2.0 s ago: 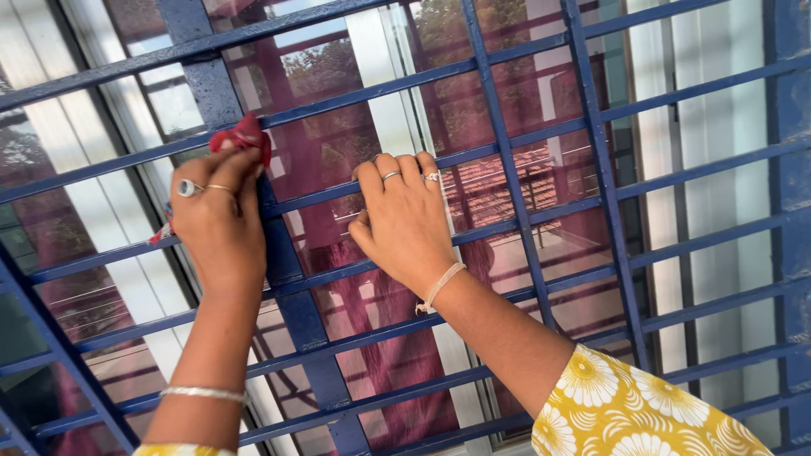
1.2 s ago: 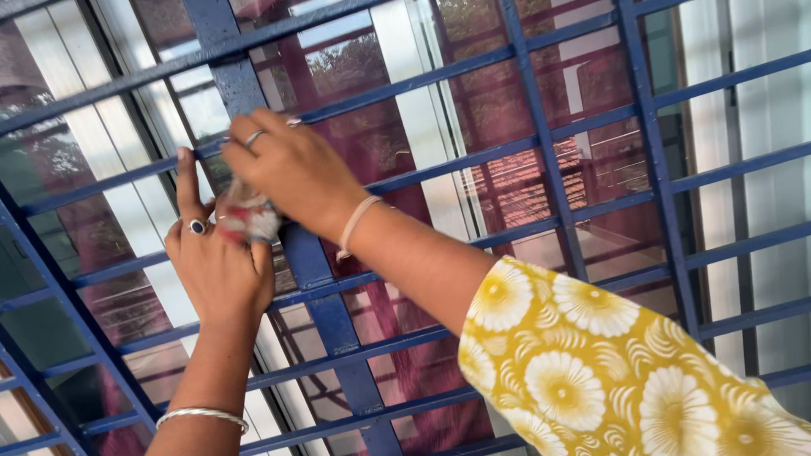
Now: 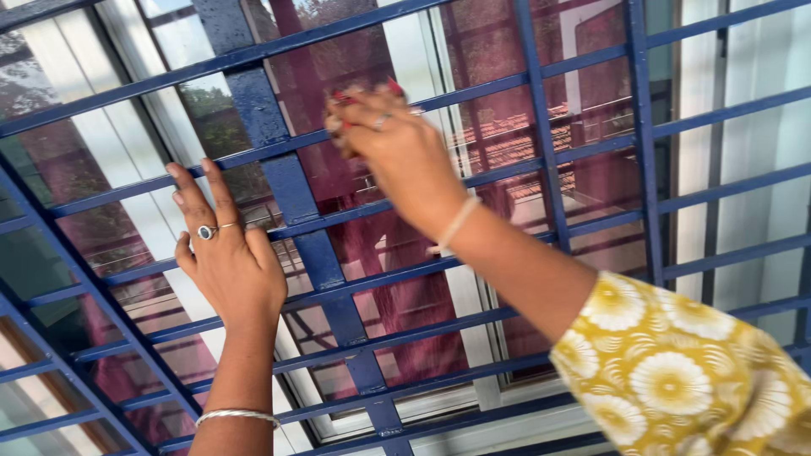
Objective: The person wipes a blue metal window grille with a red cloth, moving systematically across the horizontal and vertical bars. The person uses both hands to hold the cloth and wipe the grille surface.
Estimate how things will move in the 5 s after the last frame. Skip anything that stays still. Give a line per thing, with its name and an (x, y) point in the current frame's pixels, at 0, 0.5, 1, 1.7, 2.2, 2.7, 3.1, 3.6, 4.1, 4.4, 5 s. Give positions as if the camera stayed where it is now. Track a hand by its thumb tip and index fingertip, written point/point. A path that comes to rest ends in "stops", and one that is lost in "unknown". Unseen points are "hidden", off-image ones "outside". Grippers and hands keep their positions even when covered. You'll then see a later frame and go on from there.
red patterned cloth: (355, 117) (270, 142) (292, 208) (312, 225) (336, 220) (477, 170) (270, 258) (290, 264) (393, 269) (397, 266) outside
left hand: (248, 230)/(206, 158) (247, 232)/(206, 162) (250, 234)/(208, 164) (243, 229)/(206, 163) (248, 232)/(209, 168) (271, 240)/(230, 189) (337, 300)/(289, 262) (353, 308)/(307, 279) (357, 307)/(309, 294) (357, 307)/(312, 291) outside
right hand: (355, 144)/(334, 126) (286, 196)/(240, 166) (285, 242)/(248, 223) (313, 228)/(307, 211) (319, 234)/(317, 222) (494, 201)/(482, 199) (311, 287)/(291, 253) (324, 293)/(294, 263) (393, 306)/(352, 269) (405, 300)/(365, 272) outside

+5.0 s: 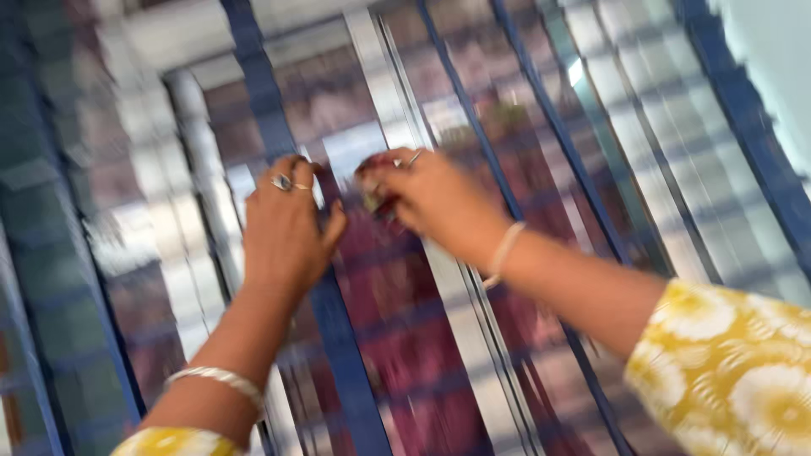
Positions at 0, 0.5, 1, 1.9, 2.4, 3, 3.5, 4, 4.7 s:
red patterned cloth: (378, 185) (295, 106) (302, 96) (307, 107) (338, 156) (363, 197) (363, 175) (330, 173) (322, 81)
left hand: (339, 200)/(312, 162) (302, 126)/(265, 79) (295, 130)/(263, 82) (292, 131)/(265, 88) (293, 130)/(267, 90) (316, 140)/(282, 89) (347, 152)/(340, 121) (270, 69)/(281, 71) (333, 173)/(276, 98)
right hand: (387, 203)/(362, 180) (299, 126)/(289, 87) (321, 87)/(300, 71) (317, 99)/(308, 85) (313, 104)/(288, 87) (310, 118)/(325, 103) (353, 109)/(351, 113) (323, 169)/(314, 148) (341, 114)/(339, 68)

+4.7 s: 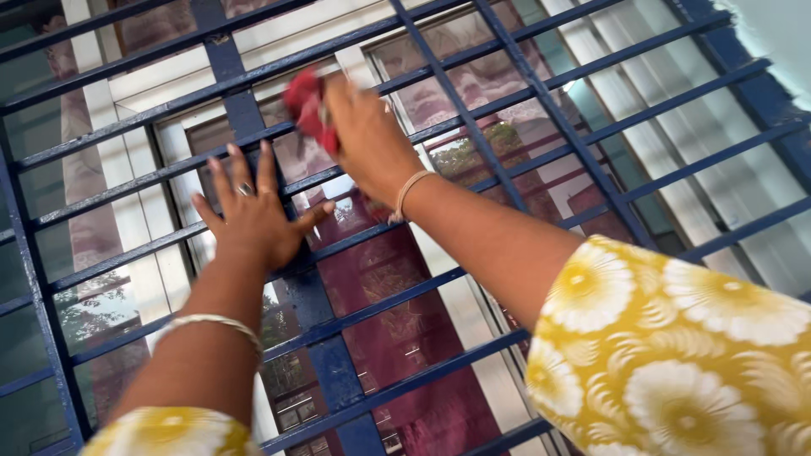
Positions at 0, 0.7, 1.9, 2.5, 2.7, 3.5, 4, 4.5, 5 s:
red patterned cloth: (312, 109) (331, 196) (265, 196) (237, 122) (335, 95) (325, 98) (342, 106) (365, 173) (374, 175)
left hand: (330, 209)/(262, 132) (314, 214)/(264, 157) (312, 225)/(219, 168) (308, 196)/(224, 128) (311, 202)/(219, 136) (373, 170)/(302, 91) (360, 186)/(299, 117) (314, 248)/(229, 188) (314, 249)/(239, 206)
right hand: (334, 144)/(330, 94) (324, 201)/(318, 165) (281, 212)/(244, 187) (258, 153)/(243, 123) (347, 116)/(338, 92) (351, 159)/(327, 108) (358, 133)/(325, 93) (368, 182)/(364, 145) (384, 193)/(384, 176)

